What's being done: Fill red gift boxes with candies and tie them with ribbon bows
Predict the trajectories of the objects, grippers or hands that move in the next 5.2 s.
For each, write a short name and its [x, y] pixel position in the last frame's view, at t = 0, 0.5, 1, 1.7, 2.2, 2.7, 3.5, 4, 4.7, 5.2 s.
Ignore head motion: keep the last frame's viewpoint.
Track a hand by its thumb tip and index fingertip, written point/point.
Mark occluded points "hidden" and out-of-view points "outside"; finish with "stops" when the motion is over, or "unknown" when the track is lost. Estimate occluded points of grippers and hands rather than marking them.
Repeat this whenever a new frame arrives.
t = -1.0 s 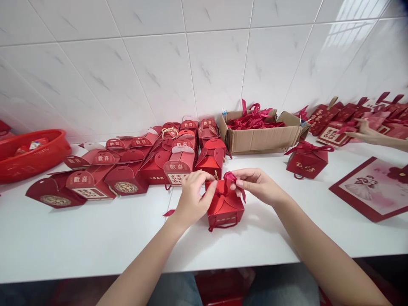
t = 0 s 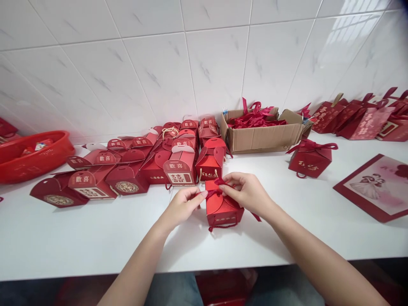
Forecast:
red satin ribbon: [217, 187] [225, 180] [224, 181] [222, 185] [219, 187] [223, 192] [225, 194] [222, 195] [221, 197] [223, 194]
left hand: [209, 192]/[201, 205] [221, 171]/[224, 160] [219, 188]/[214, 189] [214, 185]/[219, 182] [219, 195]/[218, 195] [214, 190]/[218, 192] [215, 192]/[220, 192] [212, 190]/[216, 193] [212, 192]/[209, 193] [218, 189]/[202, 196]
right hand: [221, 188]/[219, 188] [219, 190]/[224, 199] [222, 184]/[233, 181] [222, 191]/[221, 195] [219, 194]/[218, 197] [233, 190]/[230, 187] [225, 190]/[220, 183] [236, 192]/[218, 192] [234, 188]/[224, 186] [231, 190]/[230, 186]

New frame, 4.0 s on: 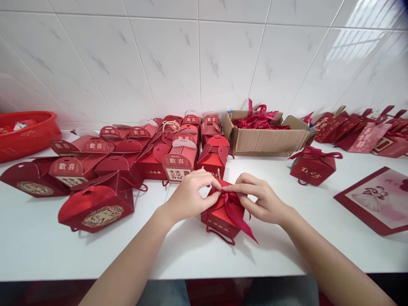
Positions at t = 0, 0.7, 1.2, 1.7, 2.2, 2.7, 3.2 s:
red gift box with red cord handles: [222, 213] [222, 211] [223, 209] [234, 214] [232, 207] [229, 204] [308, 158]
red satin ribbon: [228, 196] [227, 199] [230, 195] [237, 201] [234, 198] [231, 194] [317, 152]
left hand: [217, 190]/[221, 194] [217, 192]/[213, 193] [223, 189]/[205, 195] [227, 203]/[208, 208] [224, 197]/[207, 203] [204, 192]/[207, 177] [208, 189]/[208, 177]
right hand: [243, 194]/[223, 192] [241, 189]/[230, 186] [239, 191]/[237, 187] [237, 183]/[251, 186] [239, 180]/[255, 181] [250, 232]/[243, 168] [302, 161]/[341, 152]

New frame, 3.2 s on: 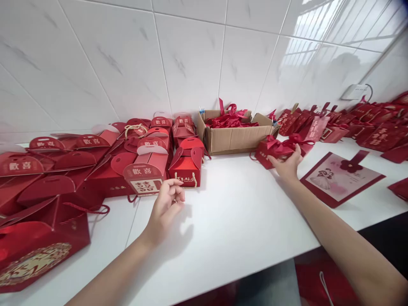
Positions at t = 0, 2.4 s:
red gift box with red cord handles: [274, 153] [297, 148]
red satin ribbon: [280, 146] [295, 139]
right hand: [270, 156]/[298, 145] [243, 155]/[250, 153]

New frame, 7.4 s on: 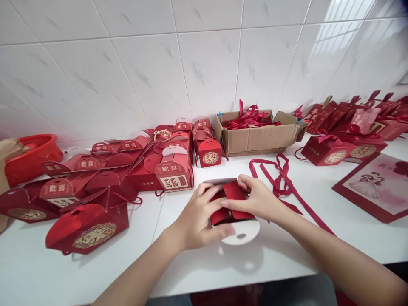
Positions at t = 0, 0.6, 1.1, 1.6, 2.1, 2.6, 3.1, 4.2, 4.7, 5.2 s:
red gift box with gold rope handles: [232, 208] [228, 210] [228, 203] [223, 206] [217, 199] [211, 198] stops
red satin ribbon: [284, 204] [258, 189] [238, 177] [243, 191] [243, 192] [264, 136] [251, 150] [235, 182] [236, 175] [227, 179]
left hand: [235, 228]/[232, 209] [233, 256]/[225, 212] [229, 248]/[217, 211] [224, 240]/[218, 206] [211, 197]/[208, 183] [196, 203]/[205, 193] [198, 160]/[196, 167] [214, 188]/[214, 190] [216, 189]/[215, 189] [218, 180]/[216, 187]
right hand: [222, 203]/[246, 193] [256, 197]/[255, 208] [256, 193]/[264, 204] [246, 188]/[256, 206] [246, 186]/[233, 186] [259, 122]/[254, 125] [240, 145]/[248, 161] [238, 179]/[252, 175] [238, 172]/[249, 172] [229, 178]/[243, 177]

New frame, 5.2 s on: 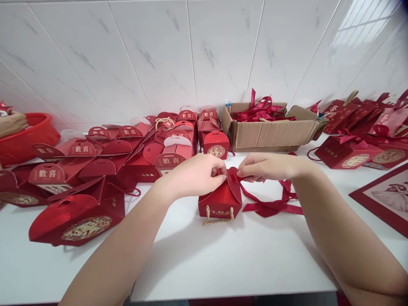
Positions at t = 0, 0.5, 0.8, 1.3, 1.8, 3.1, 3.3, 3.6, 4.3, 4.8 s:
red satin ribbon: [237, 177] [230, 158] [235, 154] [307, 146] [216, 175] [198, 156] [198, 163] [206, 171] [217, 177] [214, 178]
left hand: [227, 177]/[223, 185] [225, 133]/[227, 139] [228, 136]/[230, 142] [219, 186]/[202, 184] [205, 184]/[204, 174] [140, 87]/[139, 94] [110, 73]/[108, 78] [101, 72]/[92, 81] [127, 70]/[121, 76] [164, 104]/[149, 74]
right hand: [239, 176]/[257, 176] [242, 148]/[237, 158] [245, 137]/[233, 144] outside/[381, 80] [218, 177]/[229, 189] [254, 206]/[253, 186] [245, 196]/[253, 193] [266, 177]/[280, 184] [295, 116]/[274, 128] [306, 173]/[259, 123]

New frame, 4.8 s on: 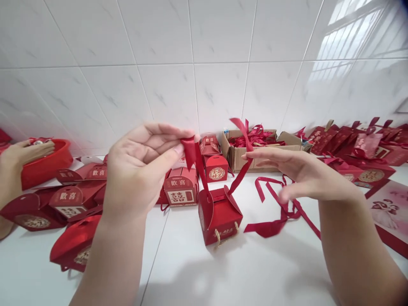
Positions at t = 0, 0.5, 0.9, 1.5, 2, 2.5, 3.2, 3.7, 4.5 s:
red gift box with gold rope handles: [220, 216] [218, 215] [219, 214] [232, 217] [236, 217] [230, 223] [228, 226] [226, 226] [228, 222]
red satin ribbon: [220, 194] [213, 148] [225, 150] [243, 148] [246, 166] [237, 162] [226, 214] [225, 212] [226, 209]
left hand: [188, 148]/[184, 135] [217, 132]/[213, 126] [230, 134]/[222, 129] [234, 163]/[239, 169] [235, 143]/[246, 158] [235, 153]/[234, 139] [169, 221]/[161, 231] [187, 208]/[188, 205] [212, 210]/[194, 218]
right hand: [280, 190]/[249, 155] [234, 148]/[229, 134] [224, 152]/[219, 154] [245, 135]/[243, 143] [247, 161]/[241, 162] [249, 164]/[244, 167] [290, 227]/[289, 230] unknown

